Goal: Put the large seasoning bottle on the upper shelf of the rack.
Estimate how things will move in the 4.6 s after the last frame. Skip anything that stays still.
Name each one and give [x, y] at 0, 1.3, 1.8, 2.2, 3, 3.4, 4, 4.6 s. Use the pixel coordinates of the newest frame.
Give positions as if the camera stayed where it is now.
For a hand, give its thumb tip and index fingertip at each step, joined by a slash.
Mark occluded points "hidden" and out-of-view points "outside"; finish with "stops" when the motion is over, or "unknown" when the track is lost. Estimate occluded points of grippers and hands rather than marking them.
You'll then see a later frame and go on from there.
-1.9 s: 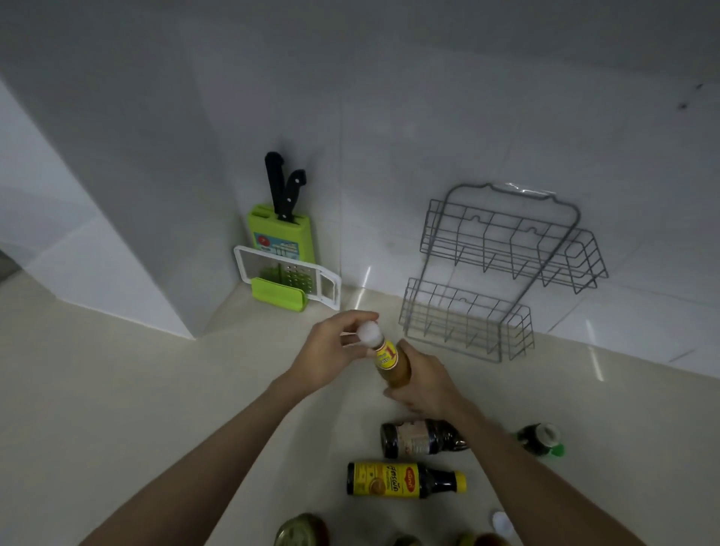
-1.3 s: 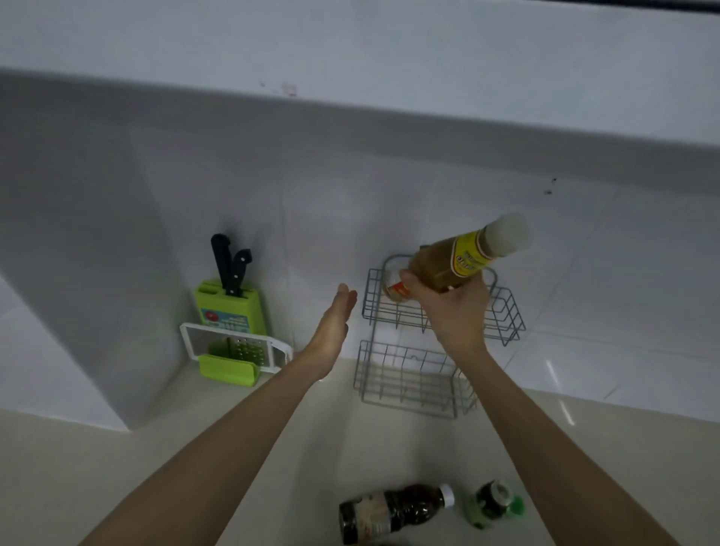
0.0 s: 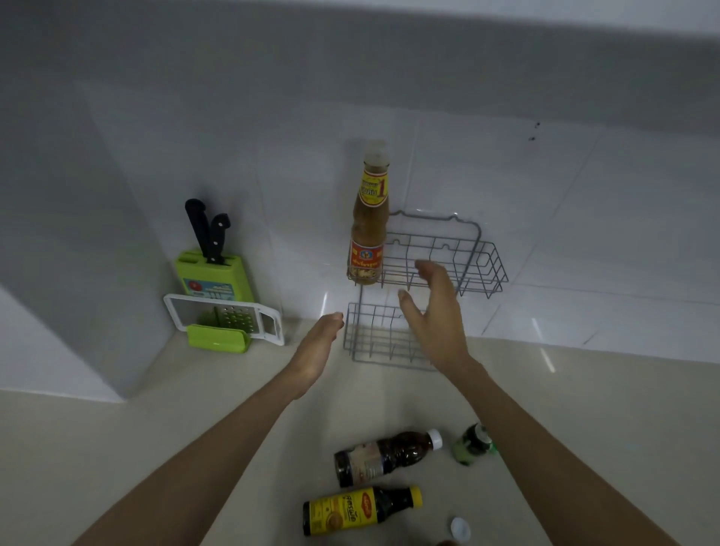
dark plastic sauce bottle with white cap: [385, 456] [388, 354] [433, 210] [409, 229] [408, 266] stops
Maggi bottle with yellow cap: [359, 509] [359, 509] [359, 509] [359, 509] [359, 509] [353, 497] [428, 291] [440, 243]
left hand: [336, 314]/[345, 314] [385, 397]/[373, 365] [370, 248]/[356, 225] [365, 262]/[362, 217] [329, 452]/[348, 438] [344, 521]/[351, 492] [379, 338]/[373, 298] [384, 283]/[364, 224]
right hand: [401, 292]/[417, 264] [394, 357]/[411, 318] [429, 203]/[461, 163] [405, 230]/[416, 190] [411, 502]/[405, 469] [400, 466]/[395, 450] [424, 280]/[427, 258] [435, 231]/[441, 216]

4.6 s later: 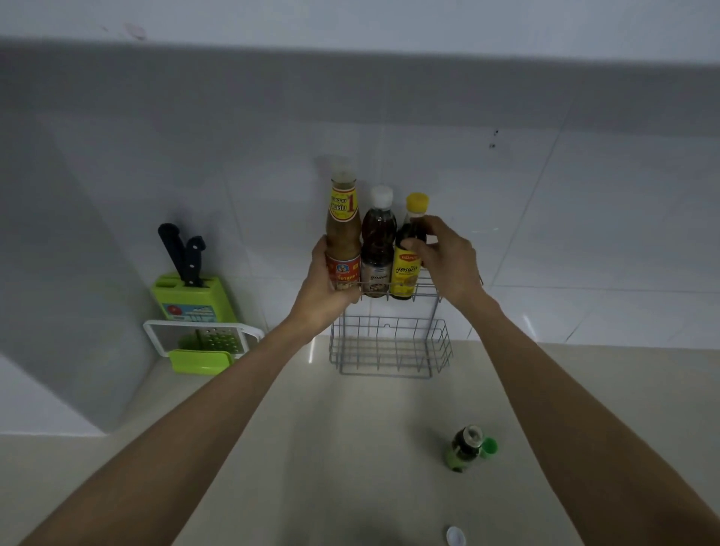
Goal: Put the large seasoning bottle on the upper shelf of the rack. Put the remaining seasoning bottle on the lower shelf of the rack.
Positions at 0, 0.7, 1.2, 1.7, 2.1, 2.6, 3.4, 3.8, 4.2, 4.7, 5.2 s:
red sauce bottle with gold cap: outside outside [273, 530] [290, 488] [294, 453] [296, 466] [292, 495] [289, 484] [289, 460] [327, 392] [353, 373]
left hand: [359, 293]/[335, 235] [246, 472]/[260, 432] outside outside outside/[308, 541] outside outside outside [313, 519]/[301, 499] [336, 528]/[322, 454] [350, 445]/[334, 391]
right hand: [405, 238]/[410, 223] [333, 404]/[326, 384] outside [265, 523]/[212, 514] [282, 504]/[249, 469] [307, 493]/[255, 494] [264, 543]/[298, 513] [263, 528]/[287, 473] [283, 442]/[300, 429] [299, 352]/[317, 362] [338, 395]/[350, 365]

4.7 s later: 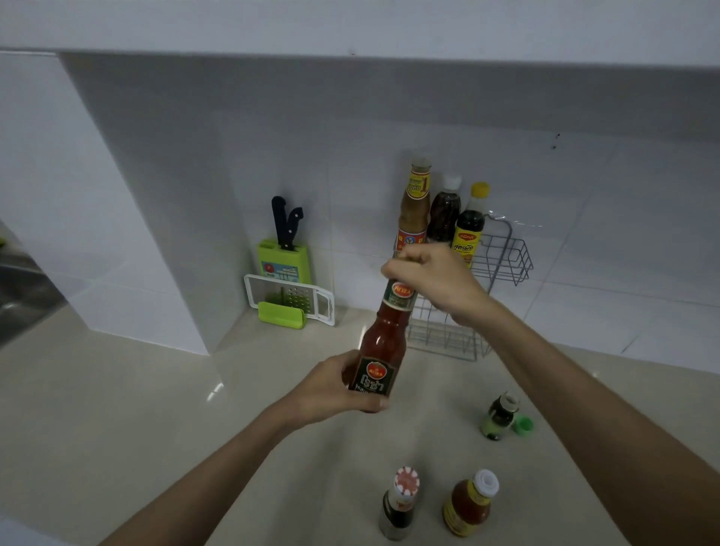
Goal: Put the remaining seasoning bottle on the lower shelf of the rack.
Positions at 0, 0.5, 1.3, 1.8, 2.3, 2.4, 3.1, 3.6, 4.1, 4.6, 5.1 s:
red sauce bottle with gold cap: [385, 341] [405, 329] [408, 301] [402, 306] stops
dark sauce bottle with red and white cap: [399, 505] [399, 505] [399, 505] [399, 505] [399, 505] [399, 505] [407, 533] [401, 509] [413, 520] [434, 499] [437, 451]
left hand: [390, 406]/[383, 363] [402, 376]/[392, 338] [385, 335]/[389, 313] [381, 338]/[392, 312] [370, 366]/[381, 342] [368, 395]/[384, 368] [405, 534]/[409, 493] [384, 465]/[429, 469] [410, 472]/[424, 479] [423, 468]/[434, 467] [430, 441]/[439, 438]
right hand: [382, 268]/[393, 279] [398, 330]/[409, 312] [397, 304]/[407, 293] [396, 301]/[408, 289] [409, 329]/[411, 305] [409, 348]/[404, 330] [405, 485]/[401, 460] [447, 374]/[420, 360] [449, 382]/[430, 362] [444, 363]/[460, 374] [442, 345]/[453, 351]

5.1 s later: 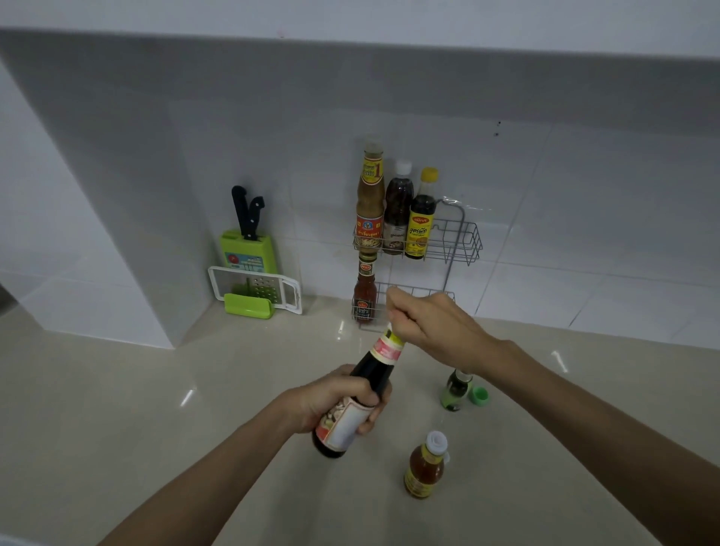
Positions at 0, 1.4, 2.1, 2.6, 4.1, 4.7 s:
dark sauce bottle with red and white cap: [359, 393] [376, 337] [390, 318] [392, 287] [388, 292] [388, 292]
white bottle cap: [447, 457] [447, 457] [447, 457] [447, 457] [447, 457] [447, 412]
left hand: [379, 404]/[388, 402] [393, 360]/[376, 342] [395, 365]/[381, 321] [369, 303]/[350, 273] [375, 398]/[393, 369] [435, 479]/[442, 435]
right hand: [388, 316]/[397, 320] [386, 294]/[399, 308] [382, 306]/[390, 290] [386, 287]/[392, 279] [448, 393]/[430, 381] [450, 415]/[446, 407]

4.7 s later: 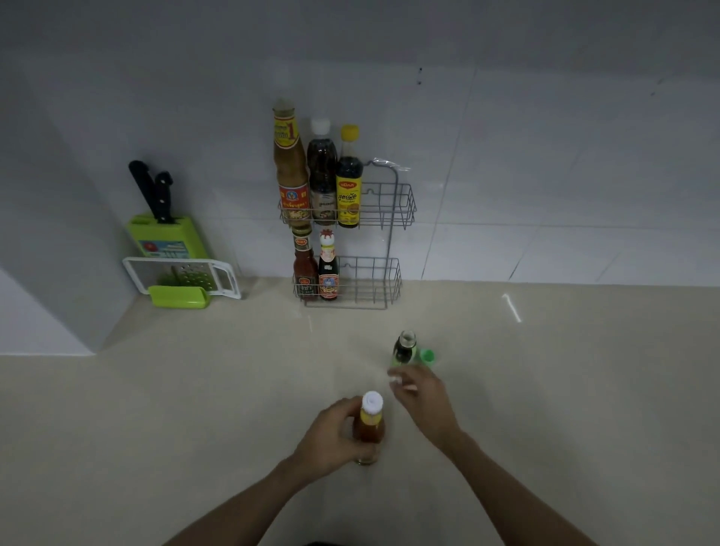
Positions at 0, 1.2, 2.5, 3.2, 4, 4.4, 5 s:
orange chili sauce bottle with yellow label: [368, 429] [321, 307] [330, 314] [302, 357] [321, 311] [338, 277] [353, 256]
white bottle cap: [395, 379] [322, 228] hidden hidden [339, 247] [346, 219] [361, 246]
left hand: [380, 450]/[384, 407] [340, 288]/[351, 291] [343, 330]/[337, 310] [331, 353]/[338, 350] [355, 317]/[338, 293] [353, 334]/[339, 300] [335, 291]/[326, 258]
right hand: [396, 383]/[391, 376] [322, 227]/[323, 223] [348, 268]/[360, 268] [340, 269]/[368, 294] [323, 248]/[338, 265] [323, 243]/[343, 241] [344, 266]/[361, 257]

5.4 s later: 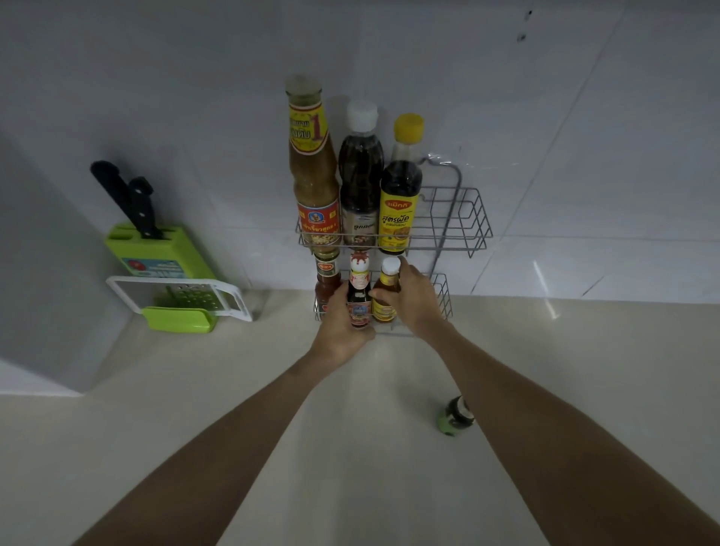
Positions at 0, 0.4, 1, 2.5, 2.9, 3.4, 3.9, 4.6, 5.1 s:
small dark bottle with green label: [456, 415] [456, 415] [456, 415] [432, 442] [429, 471] [422, 452] [428, 462] [439, 388] [446, 321]
green bottle cap: [485, 412] [485, 412] [485, 412] [467, 402] [467, 417] [462, 406] [467, 408] [462, 340] [461, 295]
left hand: [372, 335]/[365, 286] [373, 340]/[358, 284] [389, 373]/[384, 327] [458, 447]/[461, 415] [439, 462]/[470, 451] [445, 456]/[463, 428] [447, 462]/[465, 434] [431, 443]/[440, 408] [425, 368]/[393, 315]
right hand: [370, 293]/[390, 267] [372, 286]/[393, 275] [485, 354]/[460, 337] [461, 427]/[444, 394] [474, 437]/[456, 415] [449, 410]/[452, 393] [439, 423]/[459, 401] [450, 328]/[441, 336] [442, 322]/[456, 298]

